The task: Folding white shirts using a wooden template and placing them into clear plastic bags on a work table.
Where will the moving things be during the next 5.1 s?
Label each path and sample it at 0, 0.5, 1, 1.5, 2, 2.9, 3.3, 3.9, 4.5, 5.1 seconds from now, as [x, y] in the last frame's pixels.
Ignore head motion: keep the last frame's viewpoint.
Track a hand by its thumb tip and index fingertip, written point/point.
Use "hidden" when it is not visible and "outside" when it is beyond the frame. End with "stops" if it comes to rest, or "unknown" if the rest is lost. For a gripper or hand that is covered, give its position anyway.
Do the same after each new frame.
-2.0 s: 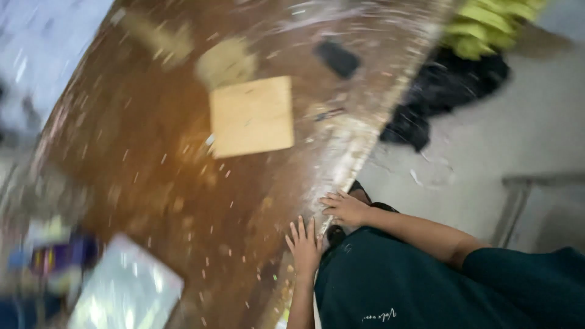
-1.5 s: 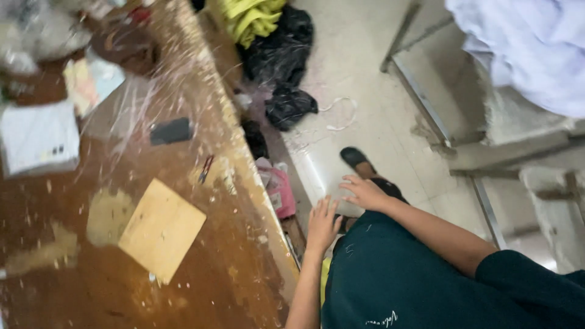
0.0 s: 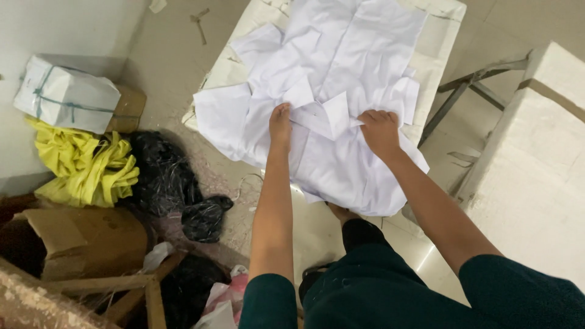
white collared shirt: [336, 66] [338, 71] [244, 225] outside outside outside outside outside stops
left hand: [287, 109]/[288, 105] [283, 96]/[276, 82] [166, 322]/[155, 322] outside outside outside outside outside outside outside
right hand: [367, 126]/[363, 120] [376, 109]/[371, 108] outside/[289, 327] outside outside outside outside outside outside unknown

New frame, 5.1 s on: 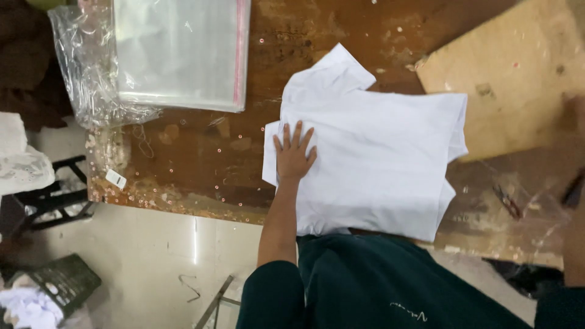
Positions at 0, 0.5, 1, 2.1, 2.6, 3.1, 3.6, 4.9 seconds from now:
white collared shirt: [364, 157] [364, 157] [364, 157] [364, 157] [364, 157] [369, 161] [377, 148] [371, 142]
wooden folding board: [446, 103] [412, 110] [301, 167] [305, 162] [298, 149] stops
left hand: [313, 145]/[312, 127] [290, 200]/[286, 189] [251, 193]/[245, 179] [259, 179]/[251, 166] [266, 229]/[269, 236] [308, 244]/[306, 237] [298, 188]/[310, 182] [317, 61]/[304, 46]

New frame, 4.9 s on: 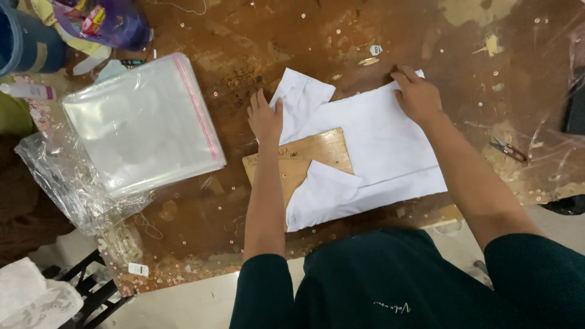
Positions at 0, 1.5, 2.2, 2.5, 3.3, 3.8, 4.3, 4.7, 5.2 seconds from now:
white collared shirt: [361, 151] [368, 176] [363, 167] [363, 167] [363, 167] [363, 167] [363, 167] [356, 160] [353, 172]
left hand: [279, 101]/[261, 91] [321, 176]/[307, 161] [297, 157]/[283, 143] [301, 163]/[286, 147] [344, 208]/[336, 190] [346, 206]/[340, 189] [426, 209]/[419, 188] [450, 197]/[449, 178] [436, 208]/[432, 188]
right hand: [399, 93]/[396, 78] [369, 182]/[372, 159] [411, 129]/[424, 108] [418, 145]/[434, 121] [405, 202]/[420, 180] [408, 200]/[424, 180] [459, 145]/[469, 122] [431, 110]/[436, 94] [412, 116]/[401, 112]

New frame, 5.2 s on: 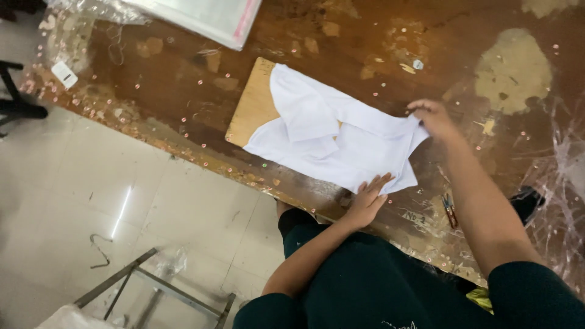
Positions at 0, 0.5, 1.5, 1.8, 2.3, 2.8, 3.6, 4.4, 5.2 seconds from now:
white collared shirt: [334, 137] [304, 119] [297, 113] [316, 100] [325, 134] [323, 131] [331, 130] [330, 131] [321, 130]
wooden folding board: [261, 108] [261, 108] [267, 89] [337, 151] [336, 185] [335, 180] [339, 179] [399, 232] [457, 107]
left hand: [385, 191]/[392, 175] [268, 151]/[280, 144] [233, 133]/[225, 136] [260, 154]/[261, 155] [288, 174]/[284, 163] [298, 168]/[287, 161] [325, 114]/[333, 98] [346, 120]/[354, 102] [305, 166]/[282, 153]
right hand: [414, 115]/[408, 108] [308, 52]/[301, 61] [310, 70]/[315, 62] [366, 94]/[367, 85] [378, 148]/[380, 142] [370, 149]/[377, 147] [346, 185]/[343, 186] [427, 267]/[423, 268] [374, 126]/[384, 120]

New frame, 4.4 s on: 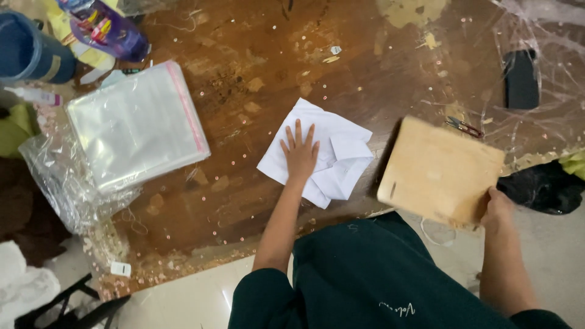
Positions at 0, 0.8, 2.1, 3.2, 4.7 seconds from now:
white collared shirt: [316, 153] [312, 158] [309, 171] [301, 171] [407, 162]
wooden folding board: [441, 174] [393, 51] stops
clear plastic bag: [137, 126] [137, 126] [137, 126] [154, 126] [293, 172]
left hand: [318, 143]/[312, 126] [320, 198]/[297, 201] [338, 206]/[330, 186] [209, 156]/[207, 157] [351, 181]/[348, 165]
right hand: [488, 184]/[485, 187] [342, 126]/[346, 113] [308, 180]/[318, 171] [299, 170]/[308, 172] [405, 169]/[413, 170]

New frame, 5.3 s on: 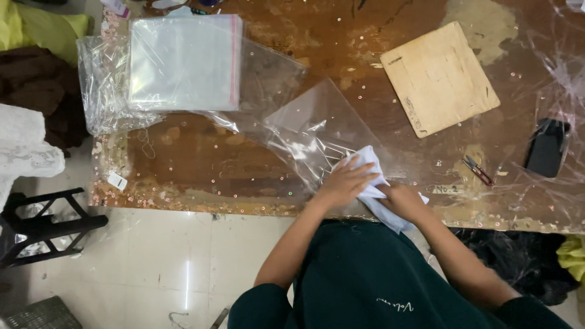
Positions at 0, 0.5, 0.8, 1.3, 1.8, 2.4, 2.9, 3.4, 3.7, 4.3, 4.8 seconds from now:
white collared shirt: [384, 187] [336, 146] [339, 145] [342, 139] [338, 151] [345, 155] [345, 157] [344, 156] [346, 133] [349, 141] [343, 119]
clear plastic bag: [320, 137] [321, 127] [333, 129] [351, 144] [342, 153] [346, 157] [347, 157] [347, 155] [350, 135] [355, 145] [348, 127]
left hand: [366, 183]/[380, 177] [389, 200]/[400, 187] [379, 192]/[384, 185] [405, 224]/[422, 213] [380, 210]/[387, 186] [341, 184]/[336, 165] [331, 183]/[325, 167] [326, 193]/[309, 187] [365, 158]/[349, 137] [337, 200]/[318, 188] [321, 188]/[304, 169]
right hand: [378, 201]/[376, 192] [353, 186]/[359, 177] [345, 169]/[354, 165] [343, 146]/[348, 145] [349, 169]/[352, 147] [327, 208]/[324, 194] [362, 180]/[381, 159] [367, 190]/[384, 170] [358, 176]/[364, 166] [383, 193]/[382, 191] [375, 176]/[384, 161]

